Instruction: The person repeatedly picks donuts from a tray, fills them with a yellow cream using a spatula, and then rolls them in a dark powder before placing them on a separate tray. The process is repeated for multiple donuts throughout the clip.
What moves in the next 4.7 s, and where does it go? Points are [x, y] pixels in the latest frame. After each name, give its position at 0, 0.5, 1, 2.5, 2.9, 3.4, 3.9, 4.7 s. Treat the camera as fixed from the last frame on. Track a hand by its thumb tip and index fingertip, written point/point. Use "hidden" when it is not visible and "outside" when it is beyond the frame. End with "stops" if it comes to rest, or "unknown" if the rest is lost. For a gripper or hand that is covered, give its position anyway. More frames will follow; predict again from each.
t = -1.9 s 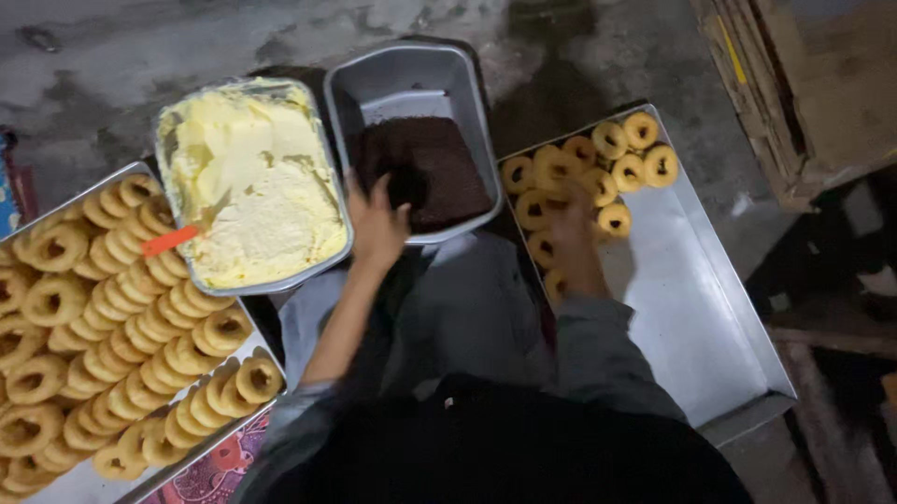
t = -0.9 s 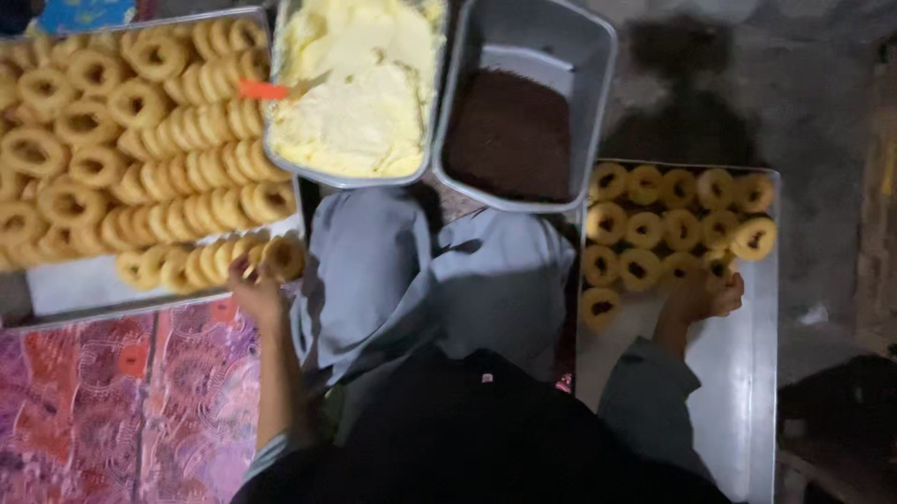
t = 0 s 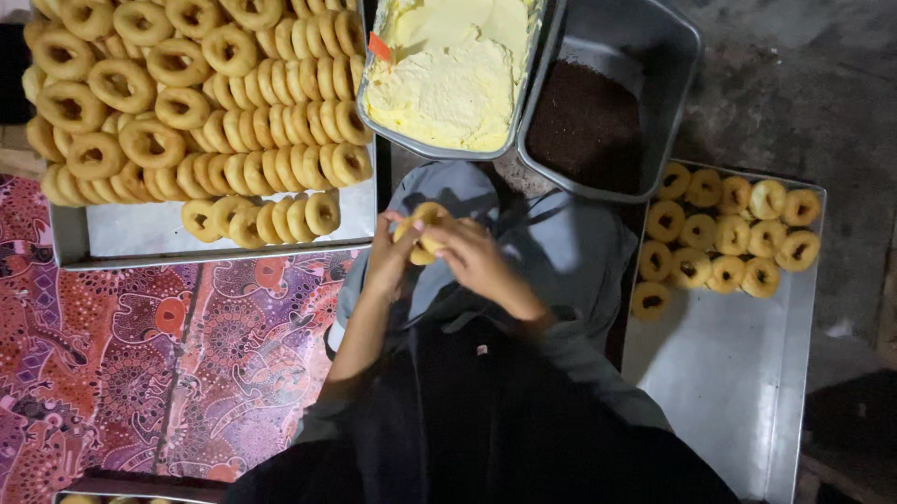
golden ring donut: [430, 221] [463, 216] [479, 232] [431, 108] [469, 82] [417, 132] [474, 79] [641, 134]
golden ring donut: [413, 242] [436, 237] [402, 212] [415, 170] [418, 170] [418, 179] [419, 171] [557, 151]
left hand: [415, 228]/[403, 223] [415, 203]/[452, 208] [406, 195]/[396, 180] [388, 162]/[408, 152] [395, 167]/[413, 154] [397, 167]/[411, 157] [400, 171]/[415, 156] [559, 148]/[556, 147]
right hand: [446, 249]/[437, 225] [477, 229]/[473, 205] [504, 236]/[487, 196] [443, 150]/[426, 134] [451, 128]/[439, 115] [435, 158]/[422, 140] [449, 129]/[447, 108] [602, 155]/[606, 138]

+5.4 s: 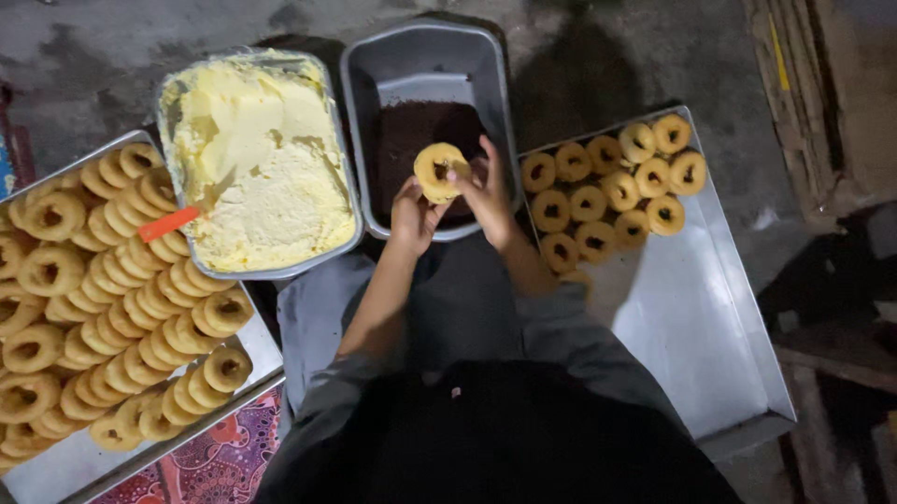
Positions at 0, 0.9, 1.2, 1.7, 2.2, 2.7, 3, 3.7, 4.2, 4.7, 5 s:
golden ring donut: [440, 168] [720, 202] [686, 180] stops
golden ring donut: [227, 368] [227, 368] [227, 368] [227, 368] [227, 368] [212, 364] [249, 370] [317, 330] [235, 270] [256, 210] [238, 224]
golden ring donut: [206, 385] [206, 385] [206, 385] [206, 385] [206, 385] [192, 384] [235, 382] [307, 336] [245, 295] [254, 292] [252, 288]
left hand: [421, 180]/[436, 171] [336, 258]/[304, 240] [329, 265]/[293, 247] [243, 312]/[210, 314] [242, 310]/[203, 314] [224, 345]/[166, 368] [258, 358]/[216, 375] [272, 321]/[291, 300] [210, 297]/[233, 275] [222, 294]/[239, 272] [217, 297]/[240, 272]
right hand: [457, 176]/[472, 145] [708, 206]/[710, 208] [695, 202]/[702, 209] [679, 358]/[688, 367] [679, 415]/[690, 421] [729, 384]/[745, 385] [612, 294]/[625, 282] [326, 341]/[315, 316] [247, 272]/[224, 258] [261, 255]/[236, 247] [254, 256]/[230, 250]

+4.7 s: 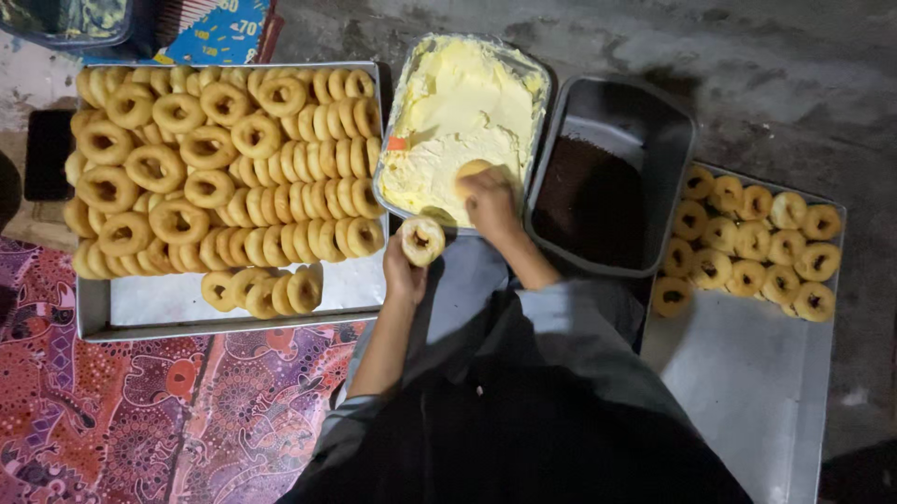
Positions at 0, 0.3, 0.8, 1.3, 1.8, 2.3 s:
golden ring donut: [475, 178] [462, 182] [436, 224] [575, 212] [639, 226] [651, 224]
golden ring donut: [421, 239] [423, 235] [428, 245] [497, 227] [595, 209] [641, 227]
left hand: [398, 228]/[417, 218] [394, 229]/[418, 218] [405, 232]/[424, 217] [473, 225]/[485, 218] [582, 211]/[584, 209] [605, 212]/[600, 202]
right hand: [458, 214]/[447, 198] [458, 213]/[447, 199] [456, 229]/[445, 212] [565, 223]/[566, 212] [643, 230]/[644, 215] [669, 231]/[667, 222]

